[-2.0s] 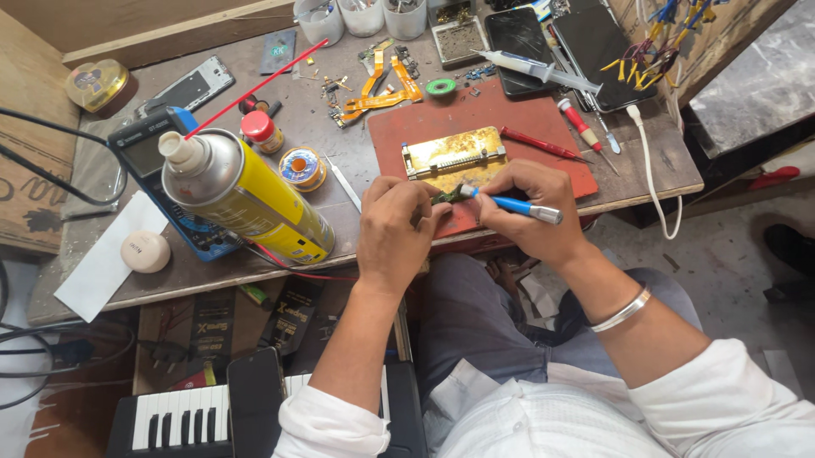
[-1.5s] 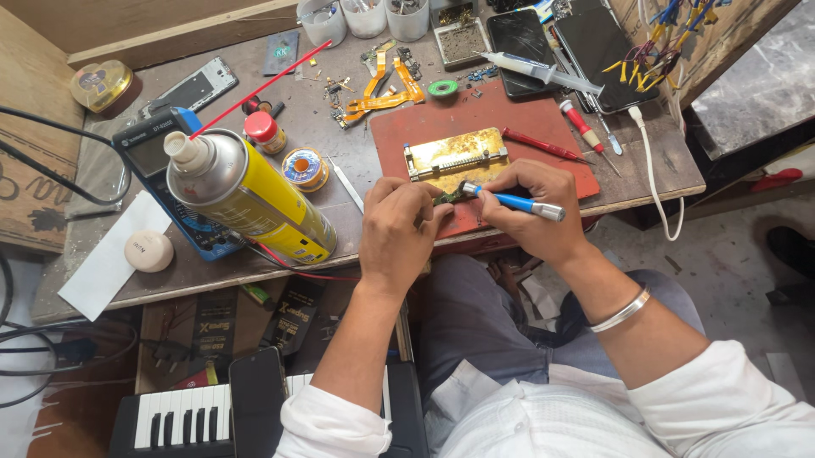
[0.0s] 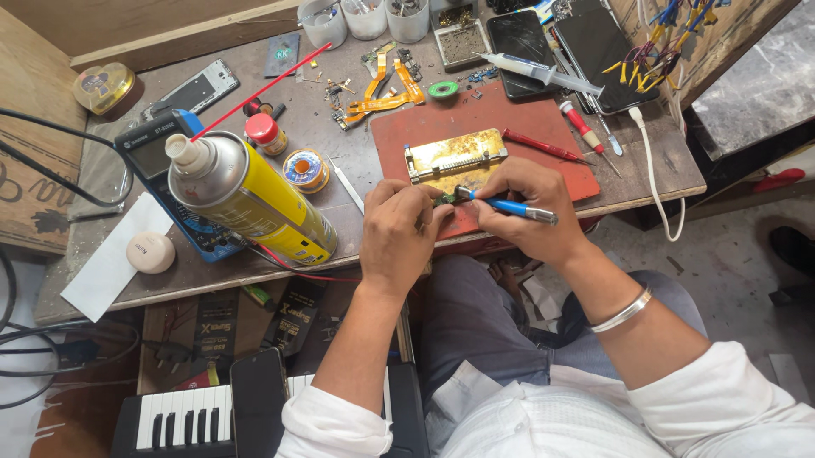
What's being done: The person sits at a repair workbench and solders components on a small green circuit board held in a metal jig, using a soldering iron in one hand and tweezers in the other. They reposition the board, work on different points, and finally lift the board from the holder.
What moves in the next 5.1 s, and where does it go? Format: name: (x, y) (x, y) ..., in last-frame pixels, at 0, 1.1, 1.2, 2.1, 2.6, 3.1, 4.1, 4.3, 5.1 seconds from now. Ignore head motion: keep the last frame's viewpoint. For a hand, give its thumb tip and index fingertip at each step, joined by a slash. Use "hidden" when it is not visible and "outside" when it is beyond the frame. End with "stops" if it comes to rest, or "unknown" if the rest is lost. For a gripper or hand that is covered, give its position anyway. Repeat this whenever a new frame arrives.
blue pen-shaped brush with silver ends: (507, 206) (521, 196) (515, 205) (523, 160) (603, 232) (726, 289) (509, 99) (509, 109) (518, 126)
small green circuit board: (447, 198) (456, 195) (452, 197) (423, 174) (416, 169) (413, 172) (415, 184) (417, 183) (440, 190)
left hand: (449, 212)/(430, 211) (450, 212)/(430, 212) (450, 211)/(430, 212) (426, 179)/(419, 173) (430, 166)/(413, 155) (425, 156)/(410, 156) (424, 177)/(416, 174) (426, 181)/(420, 171) (435, 204)/(434, 179)
right hand: (480, 207)/(487, 197) (489, 200)/(499, 195) (488, 202)/(499, 198) (485, 147)/(489, 147) (594, 217)/(586, 217) (763, 313)/(737, 281) (535, 107)/(525, 96) (523, 142)/(518, 130) (530, 157)/(529, 144)

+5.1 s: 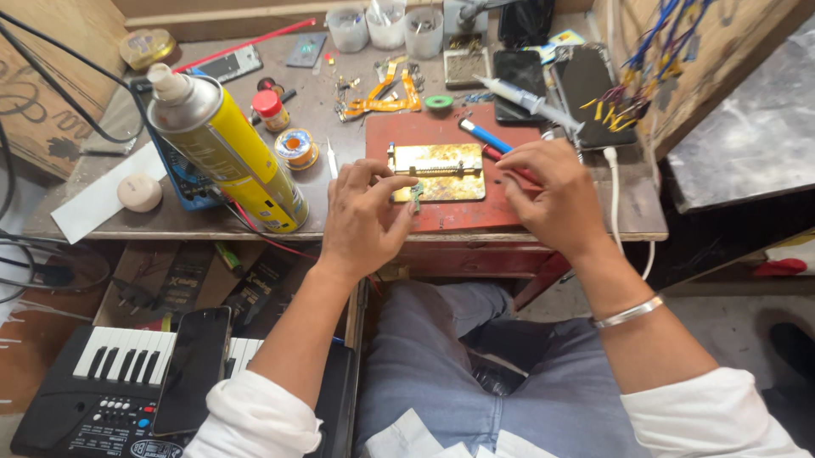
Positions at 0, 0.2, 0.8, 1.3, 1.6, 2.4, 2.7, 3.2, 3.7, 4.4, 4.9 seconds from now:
small green circuit board: (416, 195) (415, 194) (409, 184) (407, 182) (416, 186) (426, 198) (419, 195) (417, 197) (410, 198) (437, 212) (432, 209)
left hand: (410, 208)/(412, 183) (411, 225)/(410, 185) (416, 237)/(414, 195) (417, 243)/(412, 199) (421, 233)/(414, 193) (408, 206)/(397, 183) (403, 205)/(396, 177) (397, 206)/(392, 179) (391, 205)/(388, 186) (429, 224)/(428, 203) (433, 218)/(429, 194)
right hand: (507, 180)/(506, 167) (511, 180)/(515, 161) (521, 200)/(536, 171) (535, 215)/(552, 185) (517, 198)/(528, 168) (511, 171)/(513, 155) (509, 170)/(512, 155) (514, 172)/(515, 155) (507, 181)/(511, 162) (520, 173)/(524, 157) (526, 169)/(530, 152)

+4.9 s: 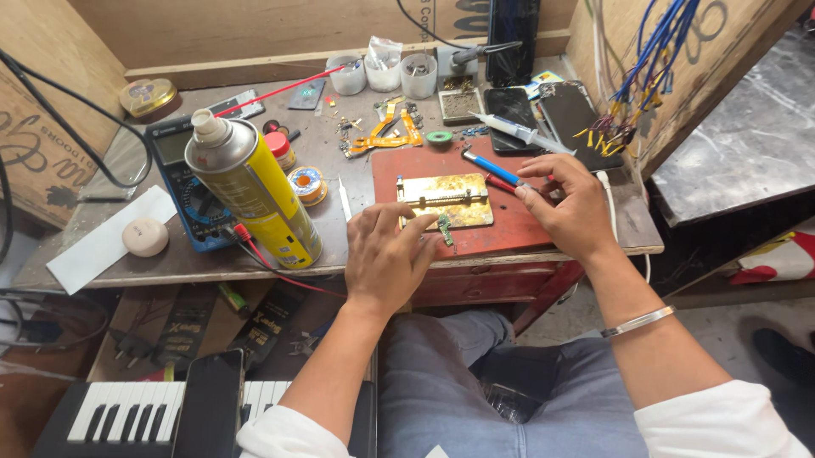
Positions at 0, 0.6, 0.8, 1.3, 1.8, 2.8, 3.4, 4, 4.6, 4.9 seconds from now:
left hand: (437, 241)/(432, 217) (431, 240)/(419, 242) (423, 234)/(418, 229) (417, 233)/(417, 219) (420, 234)/(417, 219) (429, 233)/(420, 225) (426, 234)/(419, 230) (429, 238)/(422, 234) (422, 234)/(411, 232) (421, 234)/(412, 231)
right hand: (520, 191)/(523, 175) (519, 190)/(520, 176) (518, 189)/(520, 177) (483, 133)/(473, 97) (474, 145)/(455, 123) (443, 227)/(450, 182) (443, 233)/(443, 196) (442, 235)/(447, 209) (447, 225)/(463, 200) (448, 224)/(459, 199)

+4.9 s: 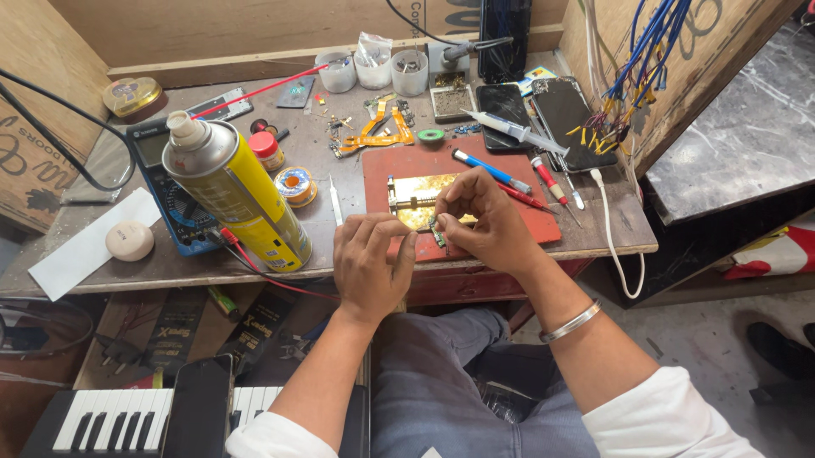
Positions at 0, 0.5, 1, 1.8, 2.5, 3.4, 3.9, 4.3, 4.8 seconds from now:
tiny metal component: (436, 221) (422, 231) (422, 230) hidden hidden hidden hidden hidden (419, 222)
left hand: (414, 234)/(404, 231) (415, 236)/(405, 232) (412, 234)/(402, 229) (410, 235)/(402, 233) (409, 239)/(401, 234) (409, 236)/(400, 234) (395, 233)/(389, 239) (391, 230)/(380, 185) (421, 236)/(406, 219)
right hand: (441, 223)/(452, 198) (447, 229)/(431, 227) (442, 228)/(436, 223) (440, 216)/(448, 221) (442, 210)/(452, 232) (463, 183)/(460, 206) (457, 190)/(461, 213) (457, 193)/(460, 213) (431, 223)/(428, 224)

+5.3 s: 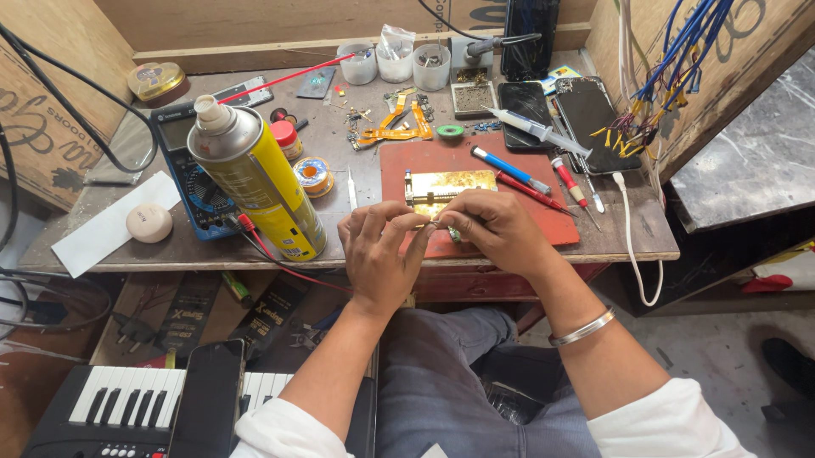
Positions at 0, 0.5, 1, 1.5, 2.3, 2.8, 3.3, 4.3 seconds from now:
left hand: (432, 229)/(422, 221) (431, 230)/(420, 223) (429, 229)/(421, 223) (429, 231)/(420, 226) (441, 237)/(429, 225) (432, 231)/(425, 224) (429, 233)/(423, 227) (415, 244)/(410, 236)
right hand: (448, 218)/(443, 221) (447, 219)/(445, 217) (445, 221)/(443, 216) (444, 233)/(443, 221) (446, 230)/(447, 220) (446, 229)/(446, 219) (448, 224)/(449, 215) (465, 201)/(467, 202)

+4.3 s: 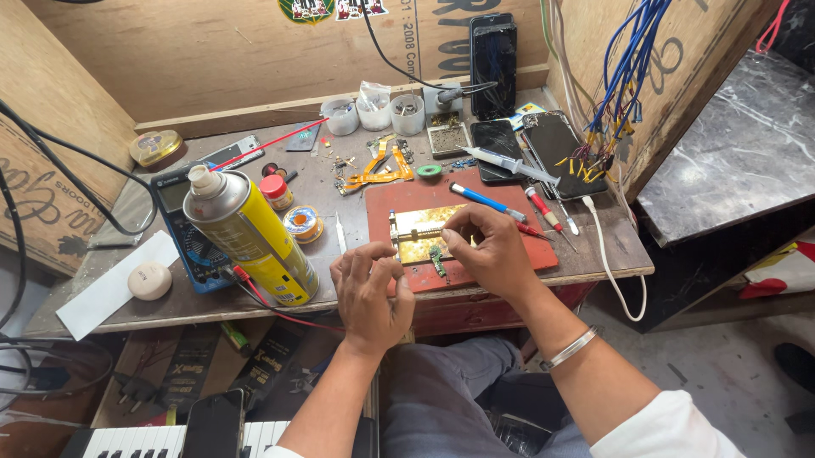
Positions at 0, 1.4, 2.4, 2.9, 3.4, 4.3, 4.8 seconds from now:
left hand: (404, 280)/(399, 273) (436, 287)/(426, 259) (435, 291)/(419, 257) (436, 282)/(422, 243) stops
right hand: (448, 235)/(450, 235) (466, 227)/(470, 219) (451, 258)/(447, 244) (442, 263)/(442, 252) (440, 257)/(450, 249) (478, 232)/(489, 221) (504, 235)/(513, 216)

